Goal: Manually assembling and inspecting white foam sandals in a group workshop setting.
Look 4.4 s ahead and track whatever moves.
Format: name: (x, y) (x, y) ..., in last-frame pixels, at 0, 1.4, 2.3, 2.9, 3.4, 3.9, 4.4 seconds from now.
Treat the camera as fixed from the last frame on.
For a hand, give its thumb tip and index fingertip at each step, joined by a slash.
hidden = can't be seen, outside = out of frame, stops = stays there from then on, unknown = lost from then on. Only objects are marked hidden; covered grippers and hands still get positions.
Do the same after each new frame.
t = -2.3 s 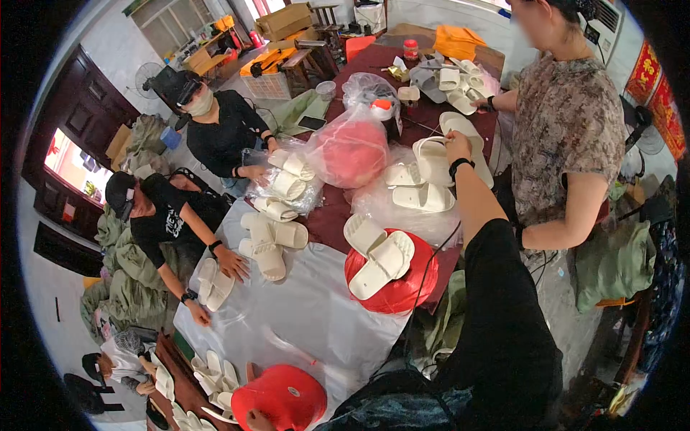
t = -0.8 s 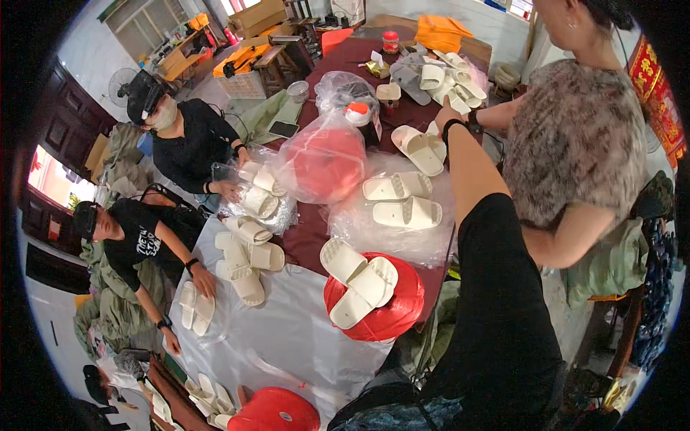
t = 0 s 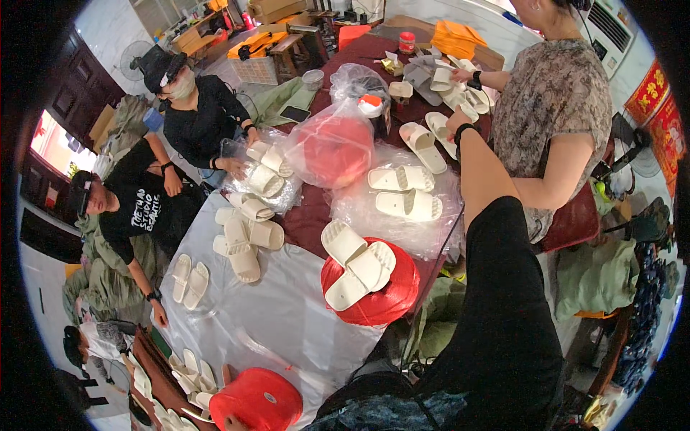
left hand: (232, 414)/(227, 415) (228, 415)/(233, 420) (227, 415)/(231, 419) (225, 417)/(228, 421) (222, 416)/(225, 419) outside (224, 418)/(229, 423)
right hand: (454, 122)/(457, 104) (448, 144)/(458, 131) (456, 150)/(460, 140) (437, 180)/(441, 184) (449, 151)/(454, 136) (423, 142)/(425, 130) (453, 128)/(452, 107)

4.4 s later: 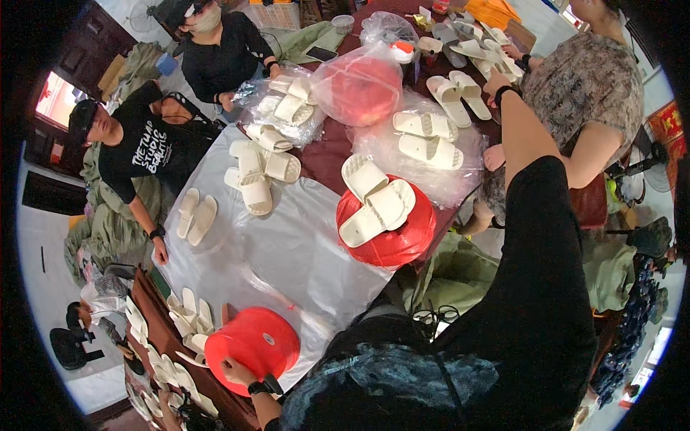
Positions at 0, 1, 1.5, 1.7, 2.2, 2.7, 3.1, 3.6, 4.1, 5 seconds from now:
white foam sandal: (368, 181) (368, 181) (368, 181) (368, 181) (368, 181) (368, 181) (368, 181) (366, 185) (405, 156) (441, 146)
white foam sandal: (377, 213) (377, 213) (377, 213) (377, 213) (377, 213) (377, 213) (385, 205) (385, 216) (429, 180) (437, 181)
left hand: (225, 359)/(229, 364) (226, 354)/(229, 357) (226, 352)/(227, 353) (228, 359)/(230, 361) (242, 353)/(233, 350) (248, 363)/(247, 361) (274, 301)/(278, 293) (343, 170)/(340, 180) (393, 115)/(389, 122) (427, 115)/(418, 116)
right hand: (486, 89)/(487, 69) (462, 135)/(463, 136) (430, 184)/(432, 165) (425, 199)/(426, 179) (448, 214)/(453, 190) (402, 223)/(403, 221) (394, 216)/(401, 222) (397, 220)/(417, 212) (424, 186)/(431, 174) (428, 190)/(438, 175)

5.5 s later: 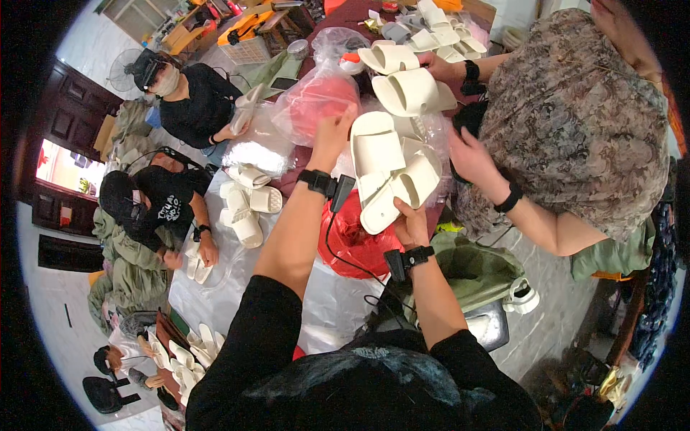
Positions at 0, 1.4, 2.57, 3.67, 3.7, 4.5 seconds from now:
white foam sandal: (376, 156) (400, 167) (356, 218) (320, 298) stops
white foam sandal: (402, 190) (423, 208) (385, 233) (325, 350) stops
left hand: (355, 110)/(355, 128) (377, 105)/(373, 116) (322, 347)/(325, 345) outside/(274, 430) outside (275, 411)/(270, 409)
right hand: (394, 201)/(403, 181) (417, 215)/(427, 195) (398, 232)/(420, 214) (306, 412)/(305, 410) (302, 414)/(301, 412) (270, 401)/(269, 400)

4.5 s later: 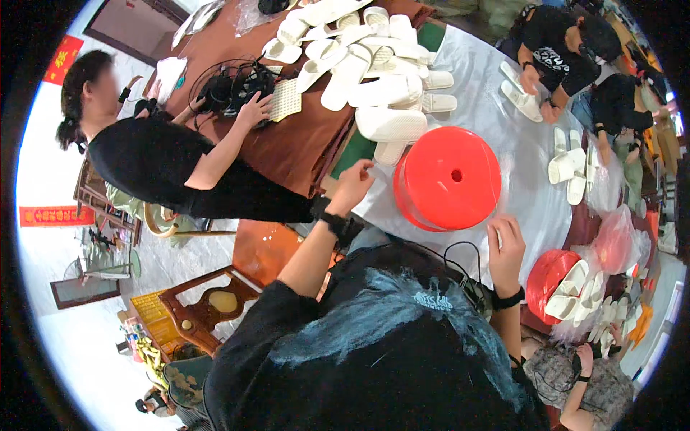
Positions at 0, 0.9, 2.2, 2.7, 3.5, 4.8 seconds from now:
white foam sandal: (390, 123) (374, 94) (475, 209) (468, 206) (499, 205) (484, 204)
white foam sandal: hidden (383, 97) (411, 191) (405, 204) (443, 176) (445, 175)
thin clear plastic tie: (502, 194) hidden hidden hidden hidden (446, 234)
left hand: (374, 178)/(371, 167) (352, 95)/(351, 85) (430, 231)/(443, 227) (393, 197)/(418, 172) (428, 174)/(430, 145) (432, 226)/(451, 212)
right hand: (491, 228)/(493, 227) (467, 241)/(470, 239) (492, 237)/(488, 235) (474, 227)/(470, 230) (507, 225)/(505, 224) (460, 259)/(465, 258)

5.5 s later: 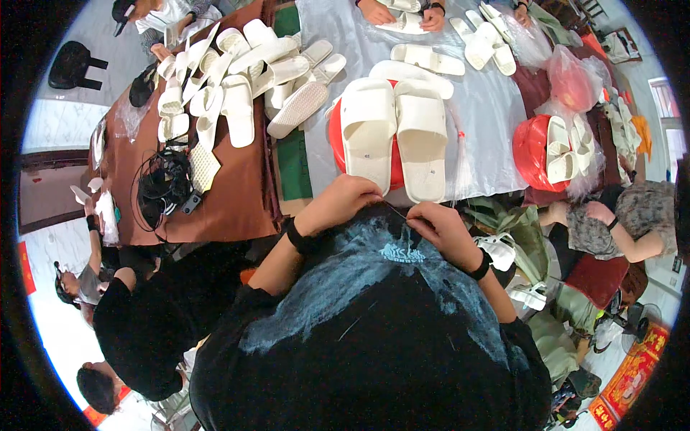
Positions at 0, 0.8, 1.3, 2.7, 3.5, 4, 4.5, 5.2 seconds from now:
thin clear plastic tie: (395, 209) (359, 155) (338, 123) (352, 90) (340, 93) hidden hidden hidden
left hand: (377, 200)/(377, 196) (366, 159)/(365, 156) (339, 131)/(339, 121) (347, 86)/(341, 84) (335, 90)/(330, 90) (374, 84)/(370, 78) (371, 83)/(365, 77) (373, 92)/(361, 78)
right hand: (412, 223)/(412, 217) (412, 181)/(411, 176) (413, 152)/(416, 150) (389, 192)/(392, 188) (412, 146)/(414, 143) (412, 150)/(413, 145) stops

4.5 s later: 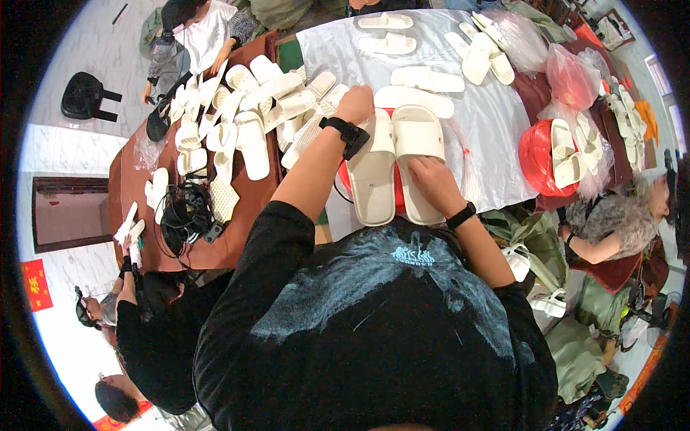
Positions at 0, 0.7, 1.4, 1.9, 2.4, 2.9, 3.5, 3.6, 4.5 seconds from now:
white foam sandal: (419, 159) (420, 160) (425, 165) (422, 161) (422, 175) stops
thin clear plastic tie: hidden hidden hidden hidden hidden (382, 111) (398, 113) stops
left hand: (373, 110)/(367, 105) (375, 119)/(363, 107) (421, 100)/(448, 108) (419, 108)/(418, 105) (389, 102)/(387, 101) (377, 116)/(375, 109) (395, 108)/(389, 113) (399, 110)/(391, 115) (390, 109)/(391, 112)
right hand: (416, 174)/(416, 169) (416, 175)/(413, 167) (418, 175)/(410, 163) (406, 177)/(403, 169) (419, 161)/(419, 146) (396, 114)/(395, 113) (400, 118)/(400, 119) (405, 115)/(406, 118) (403, 111)/(405, 111)

